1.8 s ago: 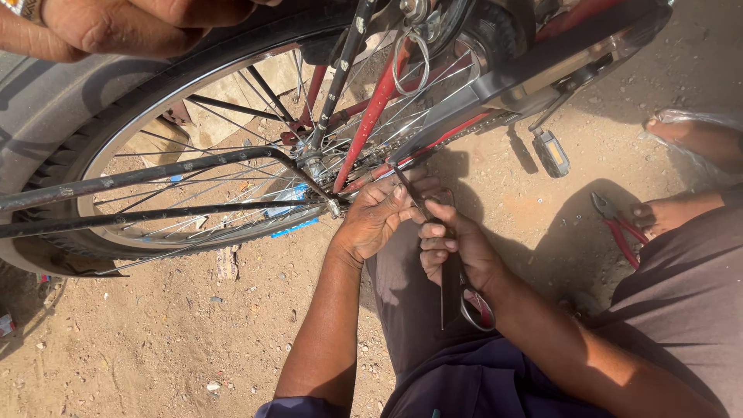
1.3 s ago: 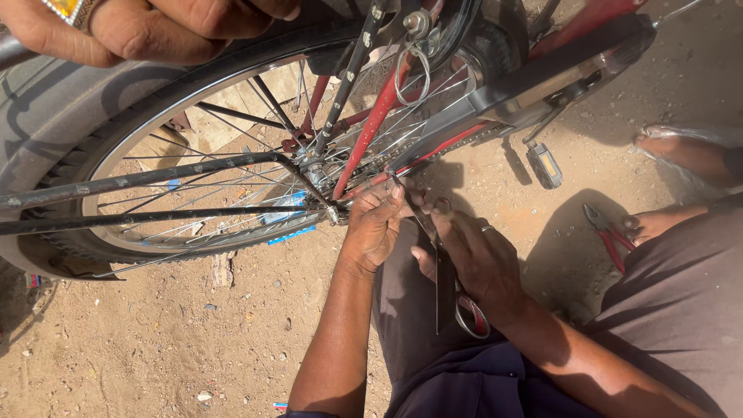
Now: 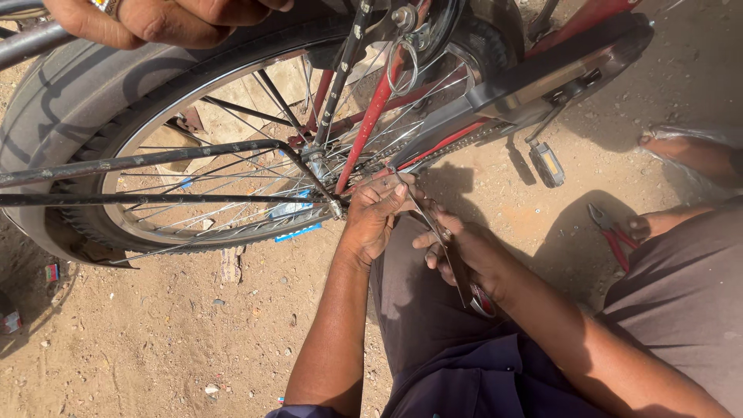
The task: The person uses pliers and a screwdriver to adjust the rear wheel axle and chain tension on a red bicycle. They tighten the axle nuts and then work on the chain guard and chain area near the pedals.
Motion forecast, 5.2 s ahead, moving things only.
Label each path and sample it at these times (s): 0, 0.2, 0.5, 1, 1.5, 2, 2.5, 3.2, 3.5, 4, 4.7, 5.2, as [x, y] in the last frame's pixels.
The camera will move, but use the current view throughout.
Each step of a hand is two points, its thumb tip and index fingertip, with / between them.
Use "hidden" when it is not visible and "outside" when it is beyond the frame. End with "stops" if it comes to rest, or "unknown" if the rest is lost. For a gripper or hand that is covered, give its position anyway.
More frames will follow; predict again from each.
large metal scissors: [443, 242] [452, 245] [450, 234] [429, 232] [449, 250] [503, 258] [605, 250] outside [585, 184] [484, 141] hidden hidden
left hand: [405, 185]/[413, 179] [403, 187]/[408, 180] [404, 187]/[414, 183] [391, 186]/[394, 181] [394, 197]/[396, 186] [376, 211]/[342, 192] [368, 205]/[361, 190] [385, 200]/[376, 190] [385, 203]/[377, 194] [387, 203]/[377, 193] [369, 192]/[360, 186] [357, 204]/[346, 198]
right hand: [438, 216]/[419, 246] [454, 224]/[455, 213] [454, 223]/[433, 230] [416, 257]/[425, 253] [450, 238]/[434, 257] [496, 275]/[493, 256] [637, 251]/[602, 241] outside outside/[672, 268] [445, 266]/[451, 180] [540, 364]/[464, 256] [530, 180]/[492, 159]

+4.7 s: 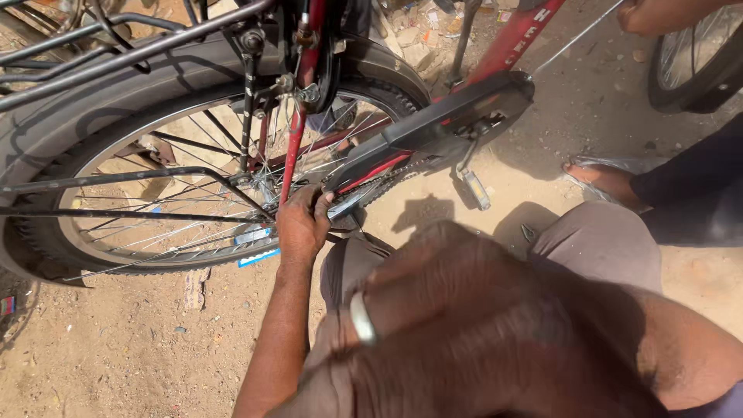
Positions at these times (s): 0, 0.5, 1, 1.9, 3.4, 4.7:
left hand: [329, 195]/[321, 190] [318, 207]/[308, 201] [311, 200]/[301, 195] [332, 200]/[323, 195] [332, 230]/[332, 207] [330, 235]/[335, 205]
right hand: [394, 259]/[366, 206] [438, 163]/[416, 152] [488, 153]/[492, 158] [472, 255]/[476, 263] [342, 219]/[346, 213] [349, 212]/[350, 222]

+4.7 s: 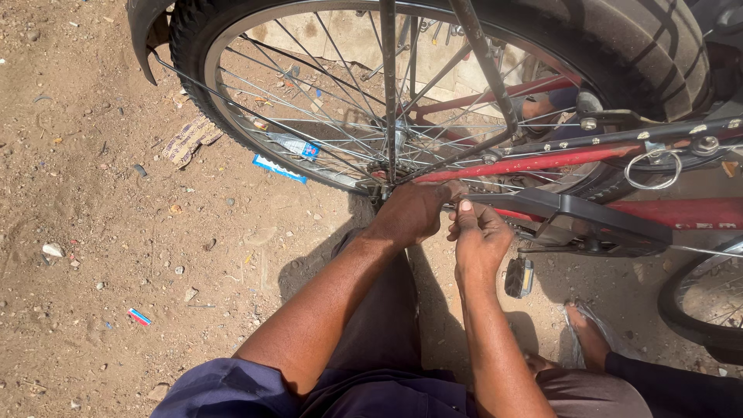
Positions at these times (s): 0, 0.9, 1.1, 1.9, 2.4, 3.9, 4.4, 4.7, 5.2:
long green-handled screwdriver: [708, 252] [708, 252] [708, 252] [708, 252] [708, 252] outside outside outside [453, 356]
left hand: [435, 209]/[462, 188] [436, 198]/[443, 197] [438, 195]/[448, 183] [439, 191]/[442, 200] [436, 197]/[439, 201] [446, 186]/[448, 171] [442, 183]/[446, 164] [445, 179]/[447, 162] [435, 193]/[440, 174]
right hand: [466, 203]/[457, 210] [447, 200]/[442, 198] [446, 204]/[438, 203] [500, 227]/[491, 231] [472, 207]/[489, 180] outside outside/[738, 295] [706, 368]/[734, 351] [471, 354]/[449, 329]

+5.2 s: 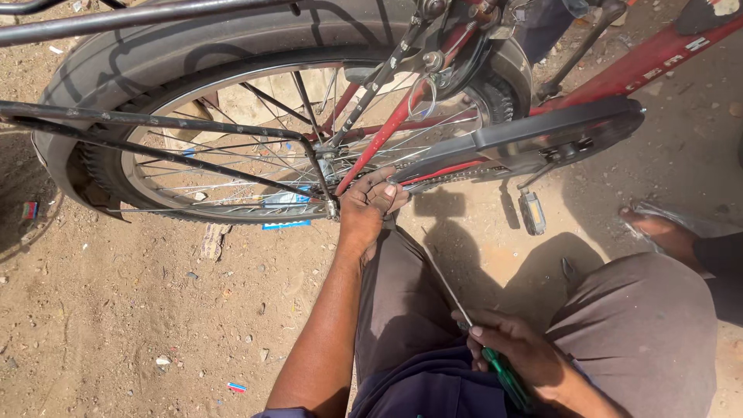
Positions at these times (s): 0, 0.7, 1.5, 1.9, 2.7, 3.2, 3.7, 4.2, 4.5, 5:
long green-handled screwdriver: [471, 325] [488, 282] [478, 279] [478, 279] [471, 279] [471, 280] [470, 297] stops
left hand: [393, 190]/[393, 172] [414, 190]/[418, 175] [417, 197]/[422, 176] [423, 194]/[423, 175] [425, 201]/[422, 179] [433, 207]/[432, 187] [433, 210]/[431, 191] [433, 208]/[431, 195] [429, 205]/[433, 193] [421, 204]/[427, 194]
right hand: [479, 317]/[460, 302] [489, 320]/[490, 284] [496, 311]/[492, 282] [490, 313]/[494, 283] [485, 325]/[494, 297] [485, 327]/[493, 299] [498, 335]/[486, 315] [501, 335]/[491, 315] stops

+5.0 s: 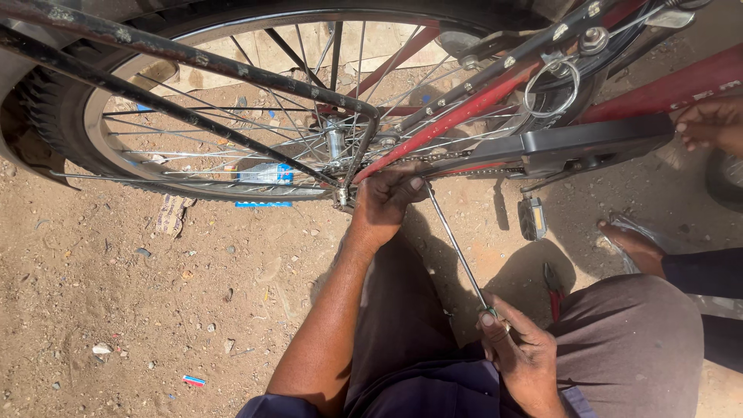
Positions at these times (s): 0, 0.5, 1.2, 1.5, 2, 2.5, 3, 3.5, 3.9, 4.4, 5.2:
long green-handled screwdriver: [471, 279] [466, 270] [463, 273] [468, 275] [453, 164] [454, 164] [480, 157] [509, 293] [456, 264] [467, 263] [454, 263]
left hand: [418, 181]/[422, 170] [425, 194]/[416, 160] [421, 177]/[417, 161] [423, 180]/[424, 161] [428, 187]/[426, 168] [426, 188]/[413, 159] [426, 185]/[423, 164] [425, 170]/[421, 153] [433, 171]/[423, 157] [431, 160]/[419, 151] [430, 152]/[423, 140]
right hand: [490, 320]/[484, 298] [491, 310]/[473, 296] [481, 310]/[456, 292] [479, 318]/[473, 316] [463, 176]/[461, 142] [440, 170]/[457, 160] [453, 168]/[465, 150] [481, 302]/[487, 265] [466, 313]/[463, 287] [475, 308]/[484, 278] [481, 305]/[464, 290]

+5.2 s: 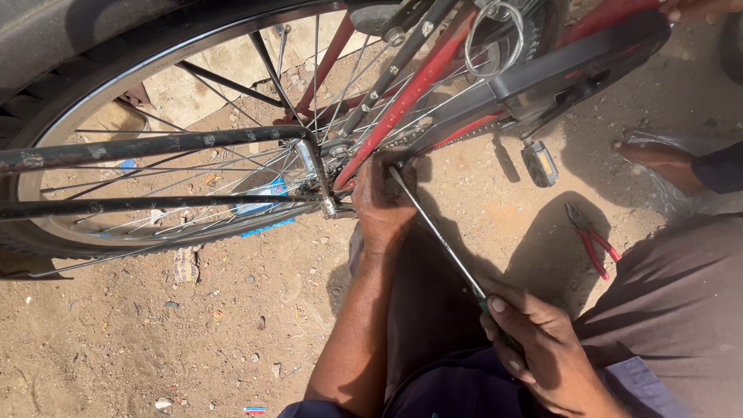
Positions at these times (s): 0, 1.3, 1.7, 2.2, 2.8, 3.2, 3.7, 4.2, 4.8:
long green-handled screwdriver: [462, 268] [460, 269] [459, 274] [454, 264] [458, 280] [456, 279] [455, 293] [446, 295] [470, 300]
left hand: [407, 162]/[397, 152] [403, 156]/[387, 144] [406, 154]/[385, 148] [395, 155]/[377, 148] [408, 159]/[388, 150] [412, 161]/[390, 152] [415, 164]/[393, 154] [416, 170]/[391, 161] [420, 175]/[397, 167]
right hand: [501, 307]/[480, 295] [478, 300]/[462, 302] [479, 306]/[462, 307] [490, 302]/[488, 281] [498, 312]/[464, 306] [499, 320]/[464, 316] [485, 324]/[459, 309] [479, 338]/[457, 326] [503, 337]/[469, 323]

